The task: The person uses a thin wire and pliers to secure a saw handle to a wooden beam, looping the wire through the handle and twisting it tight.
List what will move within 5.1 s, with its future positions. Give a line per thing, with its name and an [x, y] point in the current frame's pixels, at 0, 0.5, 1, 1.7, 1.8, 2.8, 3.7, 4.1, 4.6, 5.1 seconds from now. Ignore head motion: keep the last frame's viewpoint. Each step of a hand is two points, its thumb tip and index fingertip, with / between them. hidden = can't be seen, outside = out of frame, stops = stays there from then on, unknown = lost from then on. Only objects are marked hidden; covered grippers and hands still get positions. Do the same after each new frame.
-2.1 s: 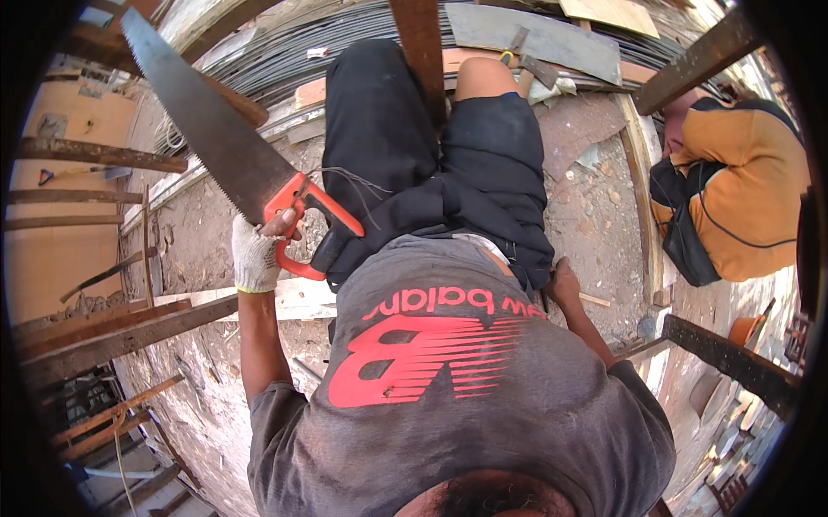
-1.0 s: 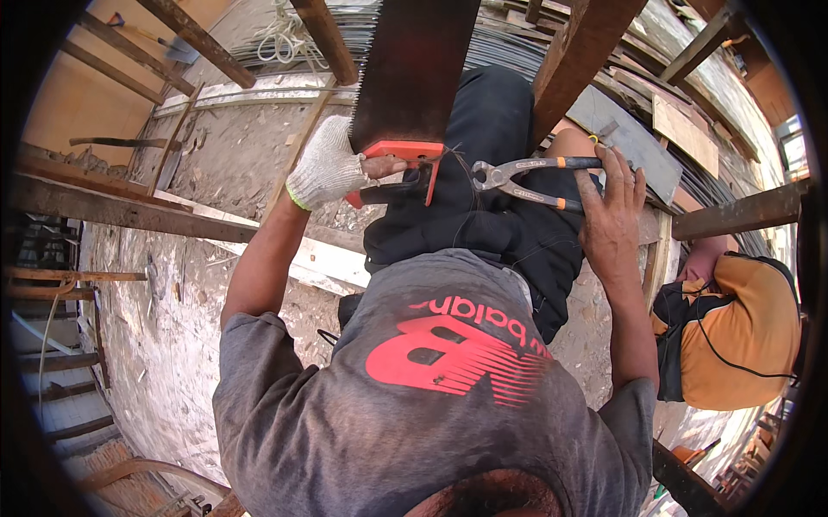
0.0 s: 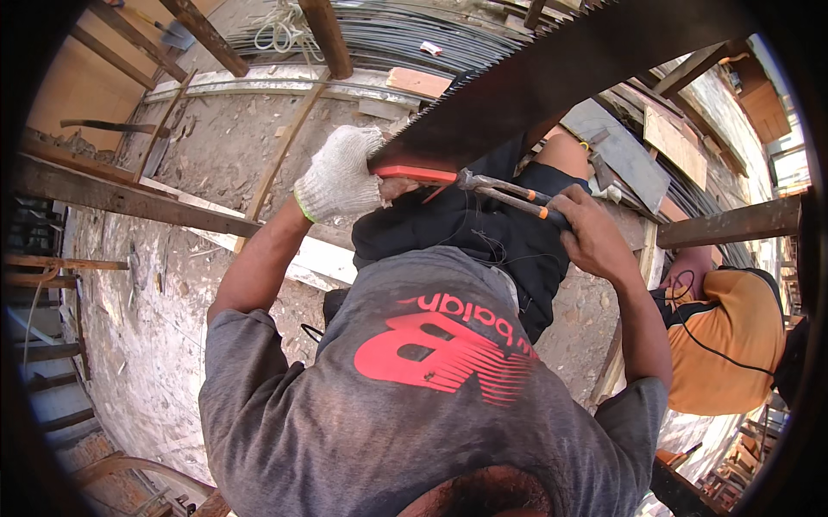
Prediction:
hand saw with orange handle: [485, 116] [509, 150] [489, 123] [488, 137] [481, 128] [402, 122] [406, 122] [416, 121] [395, 132] [367, 127]
pliers with black and orange grips: [515, 195] [514, 233] [517, 214] [524, 218] [521, 215] [483, 212] [503, 168] [505, 165] [515, 175] [484, 203]
thin metal wire: [462, 184] [473, 198] [470, 183] [468, 201] [466, 196] [435, 172] [440, 169] [441, 162] [420, 155] [409, 163]
left hand: [417, 191]/[398, 162] [425, 192]/[411, 158] [420, 189]/[411, 155] [427, 196]/[405, 167] [426, 194]/[408, 162] [403, 183]/[392, 166] [401, 178]/[397, 165] [407, 161]/[408, 158] [371, 172]/[397, 176] [358, 178]/[370, 173]
right hand: [567, 234]/[555, 208] [533, 293]/[529, 254] [551, 264]/[561, 228] [571, 254]/[576, 218] [564, 258]/[566, 225] [504, 270]/[513, 250] [554, 196]/[562, 177] [559, 188]/[550, 172] [575, 201]/[566, 179] [506, 222]/[503, 209]

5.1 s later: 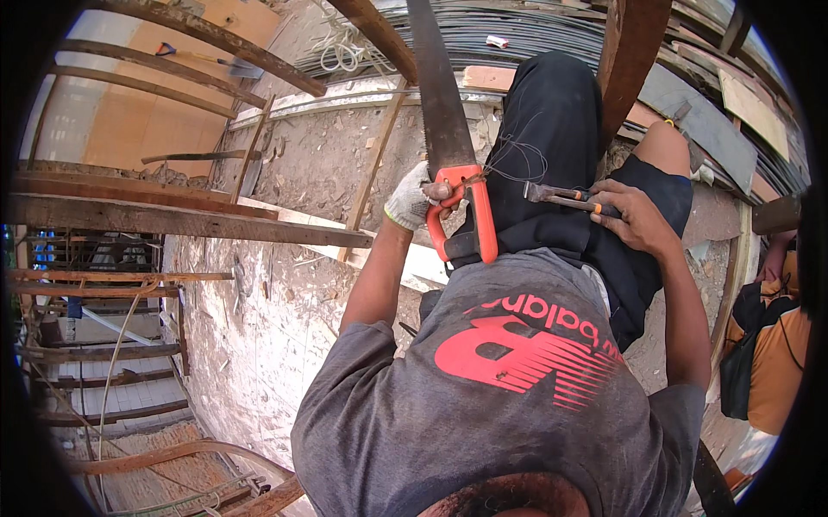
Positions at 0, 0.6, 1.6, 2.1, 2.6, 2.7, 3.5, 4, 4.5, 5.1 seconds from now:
hand saw with orange handle: [446, 134] [451, 144] [483, 166] [500, 142] [476, 140] [449, 139] [460, 136] [451, 131] [446, 133] [486, 129]
pliers with black and orange grips: [574, 199] [590, 184] [588, 191] [601, 212] [575, 200] [563, 182] [569, 193] [564, 181] [566, 165] [576, 203]
thin metal wire: [494, 165] [508, 180] [525, 218] [531, 212] [509, 201] [492, 187] [498, 197] [493, 184] [492, 184] [502, 198]
left hand: [444, 185]/[458, 178] [451, 206]/[443, 197] [471, 230]/[471, 227] [475, 215]/[464, 198] [457, 205]/[448, 191] [444, 202]/[437, 188] [446, 210]/[432, 190] [445, 198]/[437, 177] [438, 200]/[430, 181] [440, 207]/[422, 159]
right hand: [598, 218]/[595, 204] [638, 190]/[629, 167] [624, 179]/[640, 170] [646, 248]/[649, 201] [629, 222]/[623, 176] [630, 195]/[614, 161] [620, 209]/[621, 212] [622, 210]/[608, 160] [620, 170]/[613, 143] [618, 244]/[618, 225]

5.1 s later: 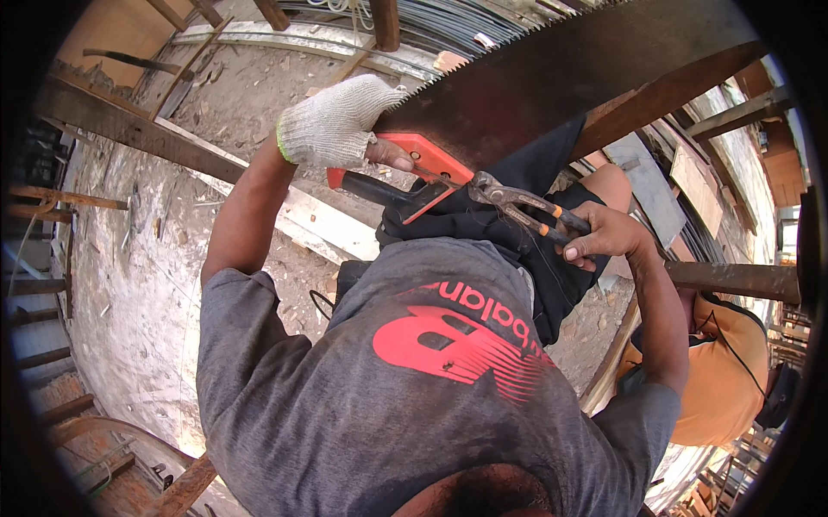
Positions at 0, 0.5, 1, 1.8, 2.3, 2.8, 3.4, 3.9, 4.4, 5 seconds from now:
hand saw with orange handle: [479, 114] [439, 101] [475, 99] [473, 99] [489, 112] [467, 99] [433, 67] [474, 80] [435, 77] [443, 76]
pliers with black and orange grips: [528, 209] [538, 167] [534, 212] [540, 221] [554, 220] [612, 169] [551, 195] [551, 195] [559, 186] [686, 211]
thin metal wire: [466, 184] [466, 154] [472, 170] [495, 170] [505, 181] [504, 171] [464, 151] [503, 163] [484, 153] [484, 151]
left hand: [406, 173]/[394, 119] [421, 147]/[411, 138] [420, 158]/[411, 117] [451, 158]/[449, 141] [466, 167]/[463, 143] [451, 167]/[443, 148] [424, 155]/[414, 130] [471, 165]/[470, 134] [462, 158]/[452, 144] [463, 159]/[453, 141]
right hand: [561, 256]/[561, 240] [590, 200]/[597, 159] [563, 249]/[565, 254] [563, 269]/[568, 264] [577, 263]/[582, 254] [597, 222]/[598, 212] [558, 197]/[570, 158] [537, 170]/[524, 146] [558, 220]/[574, 179] [652, 234]/[654, 191]

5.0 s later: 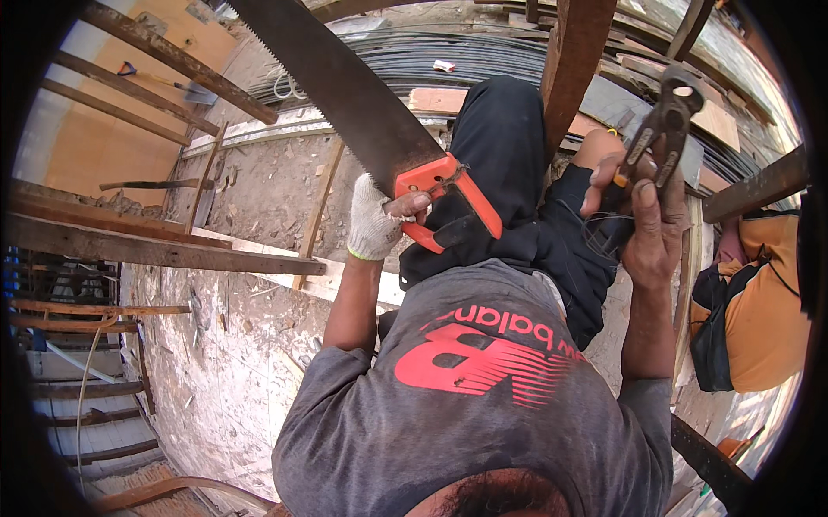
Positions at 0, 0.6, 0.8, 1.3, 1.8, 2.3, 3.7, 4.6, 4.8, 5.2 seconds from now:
hand saw with orange handle: [386, 133] [407, 163] [450, 166] [456, 193] [471, 194] [482, 198] [457, 145] [439, 117] [483, 120] [478, 152]
pliers with black and orange grips: [649, 149] [589, 173] [563, 186] [523, 236] [620, 246] [534, 252] [638, 235] [616, 316] hidden hidden
thin metal wire: [449, 181] [441, 225] [463, 227] [468, 255] [482, 251] [487, 254] [488, 192] [513, 146] [544, 164] [534, 183]
left hand: [429, 198]/[423, 182] [418, 233]/[439, 215] [437, 237]/[456, 226] [445, 258]/[475, 239] [455, 261]/[485, 248] [469, 255]/[489, 249] [452, 178]/[477, 207] [464, 162]/[500, 168] [497, 176]/[512, 174] [339, 98]/[409, 67]
right hand: [621, 192]/[607, 146] [574, 218]/[567, 152] [572, 220]/[575, 156] [549, 257]/[533, 201] [556, 266]/[537, 214] [567, 266]/[542, 219] [621, 254]/[630, 236] [694, 228]/[729, 206] [594, 211]/[586, 180] [592, 208]/[573, 194]

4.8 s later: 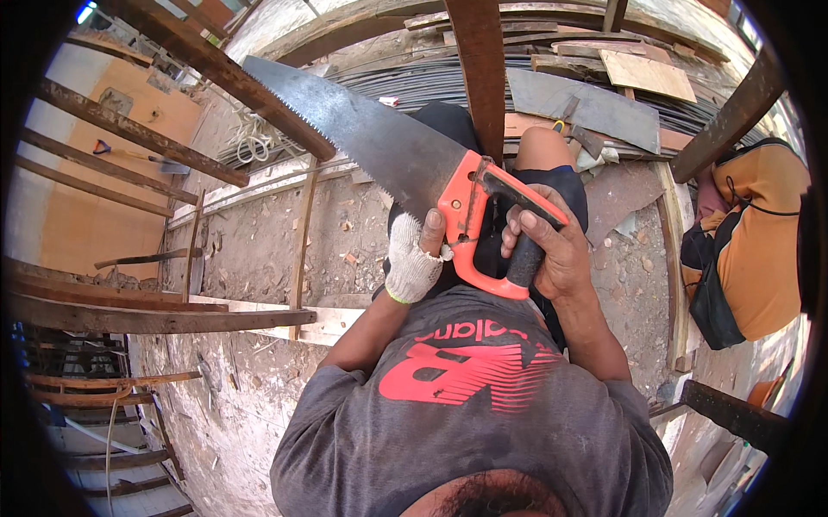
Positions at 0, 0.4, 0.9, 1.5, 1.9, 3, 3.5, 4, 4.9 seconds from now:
hand saw with orange handle: [408, 158] [409, 188] [420, 171] [435, 171] [442, 154] [452, 136] [458, 154] [464, 158] [455, 157]
thin metal wire: [475, 184] [470, 203] [481, 197] [477, 210] [478, 201] [512, 185] [498, 206] [497, 217] [481, 218]
left hand: [431, 207]/[453, 199] [281, 167]/[337, 123] [331, 107]/[350, 93] [346, 116]/[383, 111] [339, 126]/[378, 113] [455, 212]/[479, 187] [488, 230]/[480, 221] [487, 232]/[477, 226] [447, 216]/[460, 206]
right hand: [529, 216]/[520, 187] [532, 212]/[511, 203] [519, 212]/[518, 235] [507, 268]/[519, 243] [486, 261]/[501, 250] [569, 209]/[553, 238] [519, 201]/[505, 169] [500, 208]/[498, 184] [491, 205]/[491, 172]

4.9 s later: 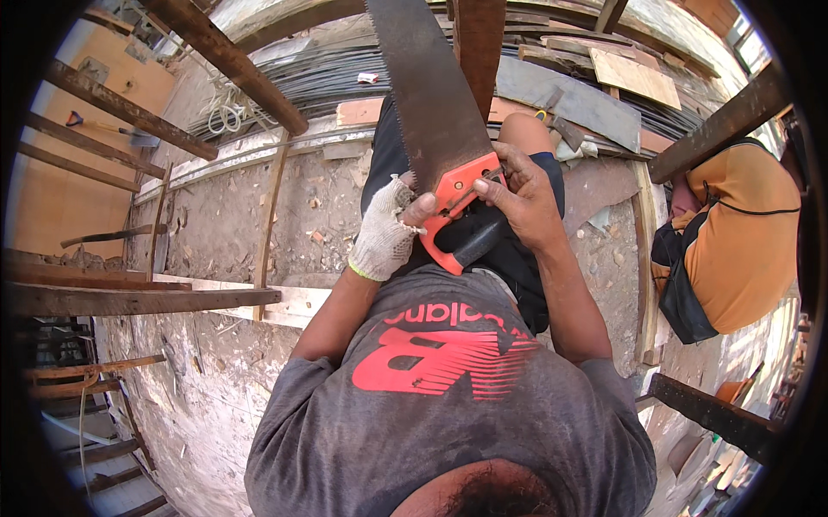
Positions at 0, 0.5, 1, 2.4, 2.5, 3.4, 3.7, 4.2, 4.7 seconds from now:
hand saw with orange handle: [444, 129] [438, 117] [430, 124] [430, 182] [433, 180] [424, 183] [427, 182] [429, 180] [412, 174]
thin metal wire: [466, 194] [448, 179] [437, 190] [487, 219] [484, 215] [486, 202] [487, 206] [487, 202] [466, 197]
left hand: [432, 189]/[443, 180] [408, 208]/[421, 187] [398, 197]/[418, 200] [386, 157]/[393, 149] [395, 162]/[398, 154] [394, 170]/[401, 162] [406, 174]/[410, 168] [400, 168]/[407, 161] [368, 155]/[384, 149]
right hand: [477, 181]/[479, 148] [468, 152]/[466, 132] [455, 153]/[452, 140] [470, 208]/[431, 241] [472, 200]/[439, 224] [515, 197]/[519, 190] [511, 196]/[516, 188] [507, 208]/[511, 189] [486, 248]/[487, 228]

